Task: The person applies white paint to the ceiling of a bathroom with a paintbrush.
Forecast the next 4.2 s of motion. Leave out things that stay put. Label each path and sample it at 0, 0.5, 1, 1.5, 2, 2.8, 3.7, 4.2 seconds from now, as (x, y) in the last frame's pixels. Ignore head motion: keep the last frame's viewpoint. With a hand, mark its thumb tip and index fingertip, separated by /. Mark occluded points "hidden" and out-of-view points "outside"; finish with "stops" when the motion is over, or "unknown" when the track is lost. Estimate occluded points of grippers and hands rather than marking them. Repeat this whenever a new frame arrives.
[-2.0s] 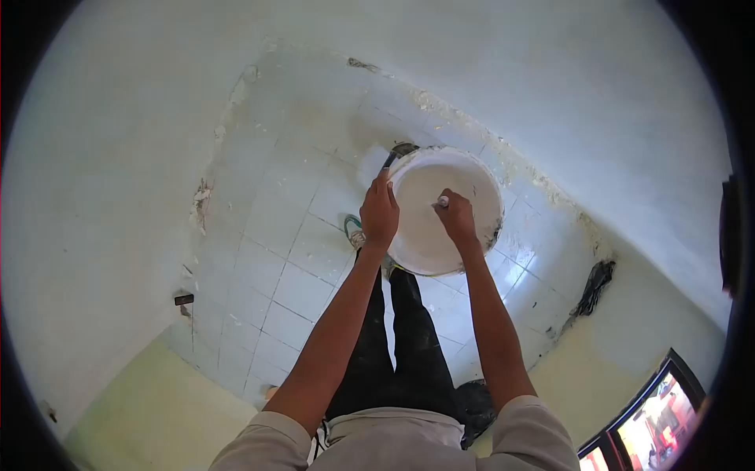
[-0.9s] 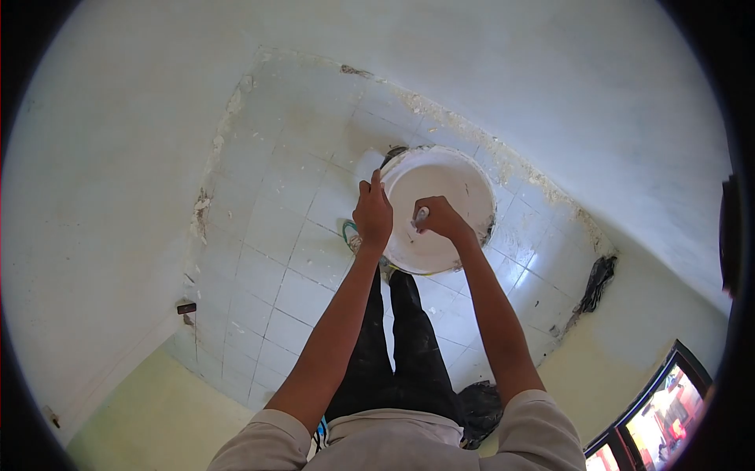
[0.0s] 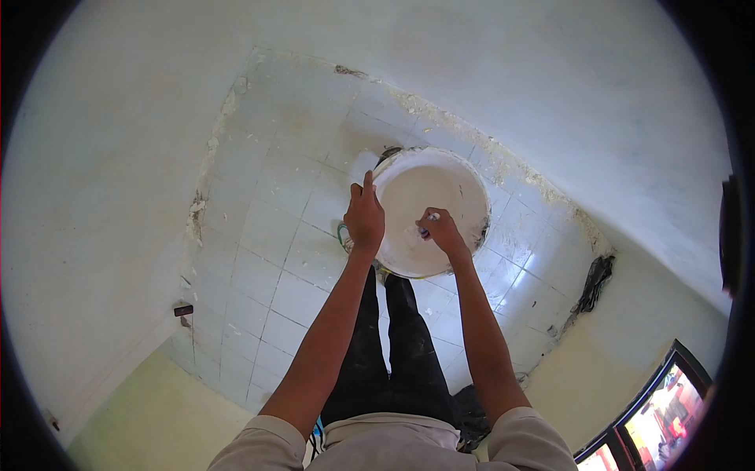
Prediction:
paintbrush with patterned handle: (425, 227) (416, 233) (430, 232) (407, 234) (432, 223) (413, 234) (409, 242) (430, 233)
right hand: (419, 220)/(423, 224) (418, 236)/(420, 227) (437, 222)/(439, 227) (407, 234)/(408, 230) (435, 215)/(438, 221) (413, 238)/(413, 233) (410, 241)/(415, 238) (430, 237)/(434, 230)

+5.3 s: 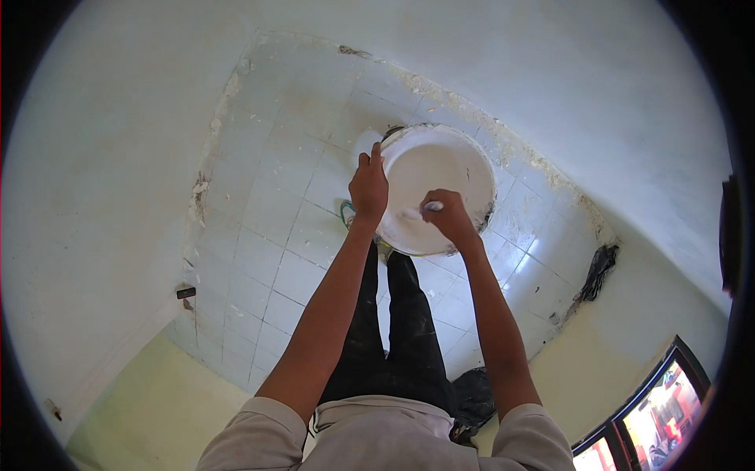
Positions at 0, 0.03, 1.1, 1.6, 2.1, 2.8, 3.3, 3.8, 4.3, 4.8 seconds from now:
paintbrush with patterned handle: (420, 211) (426, 209) (493, 242) (484, 219) (483, 222) (491, 227) (493, 256) (451, 232) (474, 248) (425, 135)
white paint bucket: (434, 190) (434, 190) (448, 234) (446, 198) (453, 198) (460, 208) (462, 220) stops
black plastic stool: (393, 132) (393, 132) (393, 132) (393, 132) (427, 138) (427, 151) (447, 142) stops
left hand: (381, 161)/(376, 145) (381, 161)/(376, 146) (386, 196)/(391, 196) (391, 146)/(396, 149) (398, 180)/(407, 184) (409, 188)/(420, 192) (388, 164)/(393, 163) (417, 186)/(421, 162) (393, 179)/(398, 170) (305, 132)/(318, 131)
right hand: (421, 214)/(424, 210) (425, 212)/(428, 208) (506, 254)/(503, 248) (493, 228)/(494, 225) (490, 229)/(491, 226) (499, 233)/(500, 230) (505, 264)/(503, 262) (455, 233)/(455, 233) (486, 272)/(483, 267) (474, 201)/(468, 178)

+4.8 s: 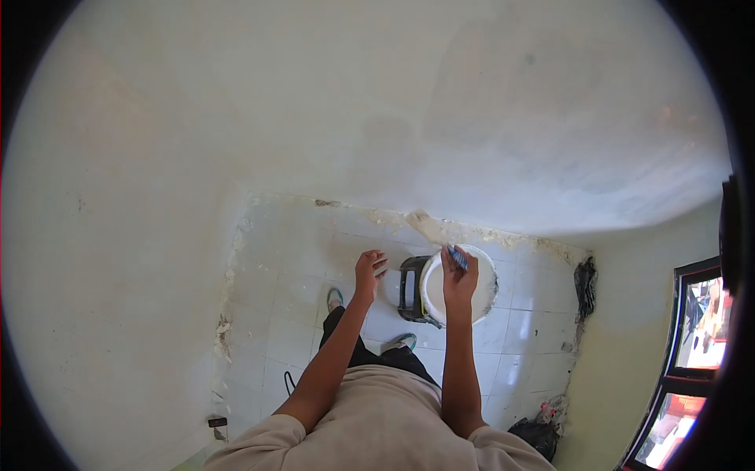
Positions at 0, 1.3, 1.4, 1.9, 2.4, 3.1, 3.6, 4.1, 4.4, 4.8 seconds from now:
paintbrush with patterned handle: (440, 238) (419, 172) (419, 179) (417, 138) (420, 178) (412, 122) (398, 139) (422, 71) (410, 147) (417, 161)
left hand: (374, 254)/(379, 253) (369, 185)/(373, 188) (369, 188)/(372, 191) (371, 184)/(375, 186) (380, 188)/(384, 191) (374, 160)/(379, 163) (364, 167)/(370, 170) unknown
right hand: (466, 255)/(461, 248) (418, 181)/(417, 181) (419, 189)/(419, 190) (417, 147)/(416, 150) (417, 185)/(415, 190) (408, 135)/(405, 140) (398, 144)/(393, 152) (420, 86)/(412, 90) (407, 157)/(402, 160) (416, 168)/(410, 175)

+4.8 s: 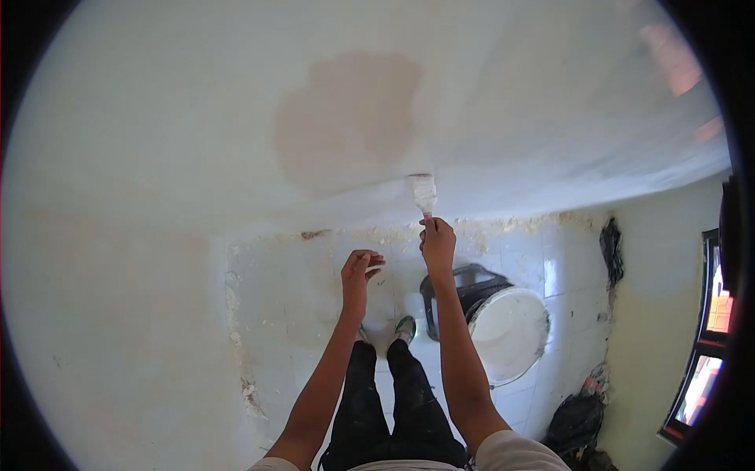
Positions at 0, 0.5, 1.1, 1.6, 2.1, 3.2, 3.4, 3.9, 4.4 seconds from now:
paintbrush with patterned handle: (426, 204) outside (437, 194) outside (458, 151) (480, 123) (460, 174) hidden (479, 143)
right hand: (428, 218)/(420, 227) (622, 35)/(562, 58) (439, 211)/(428, 227) (601, 19)/(574, 57) (462, 179)/(445, 195) (479, 168)/(487, 177) (467, 197)/(475, 208) unknown

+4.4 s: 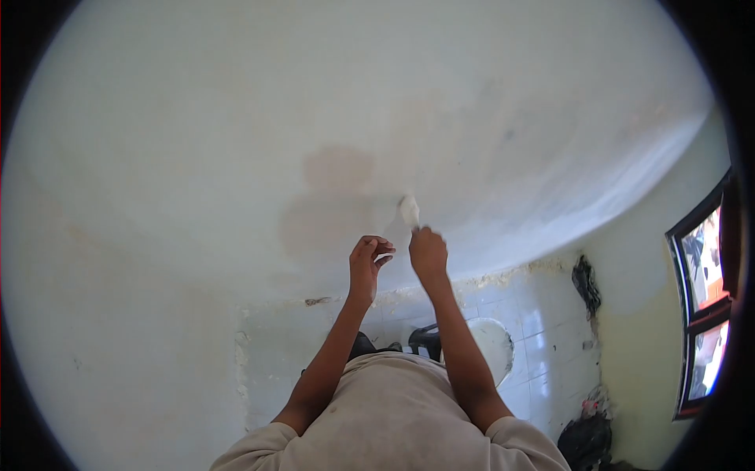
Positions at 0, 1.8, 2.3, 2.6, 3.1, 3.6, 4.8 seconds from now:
paintbrush with patterned handle: (412, 218) (384, 224) (385, 244) (380, 186) (394, 245) (404, 219) (424, 315)
right hand: (415, 232)/(421, 239) (387, 235)/(382, 245) (388, 250)/(383, 261) (383, 201)/(376, 216) (393, 256)/(388, 267) (404, 235)/(397, 249) (429, 335)/(427, 340)

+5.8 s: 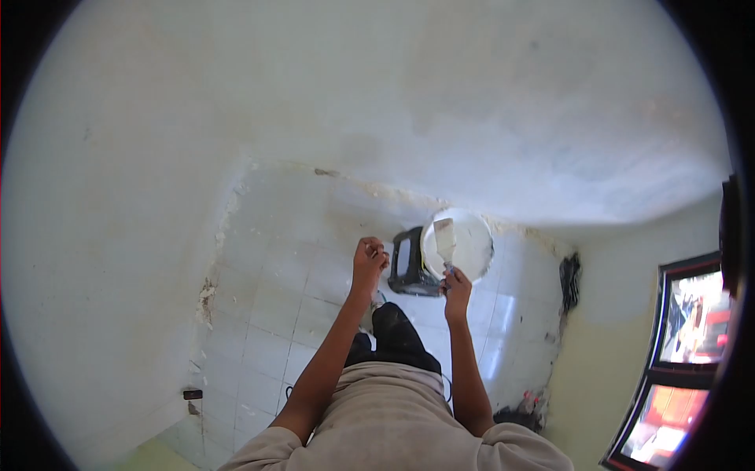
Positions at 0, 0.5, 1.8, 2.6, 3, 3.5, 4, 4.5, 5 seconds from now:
paintbrush with patterned handle: (446, 248) (465, 254) (449, 251) (454, 253) (456, 246) (461, 252) (450, 253) (461, 248) (458, 252)
left hand: (385, 255)/(378, 243) (415, 240)/(412, 239) (427, 231)/(422, 237) stops
right hand: (448, 272)/(445, 267) (469, 256)/(469, 256) (451, 249)/(452, 250) (458, 250)/(457, 252) (458, 246)/(459, 244) (463, 243)/(463, 250) (452, 254)/(453, 253) (462, 246)/(465, 248) (461, 249)/(462, 251)

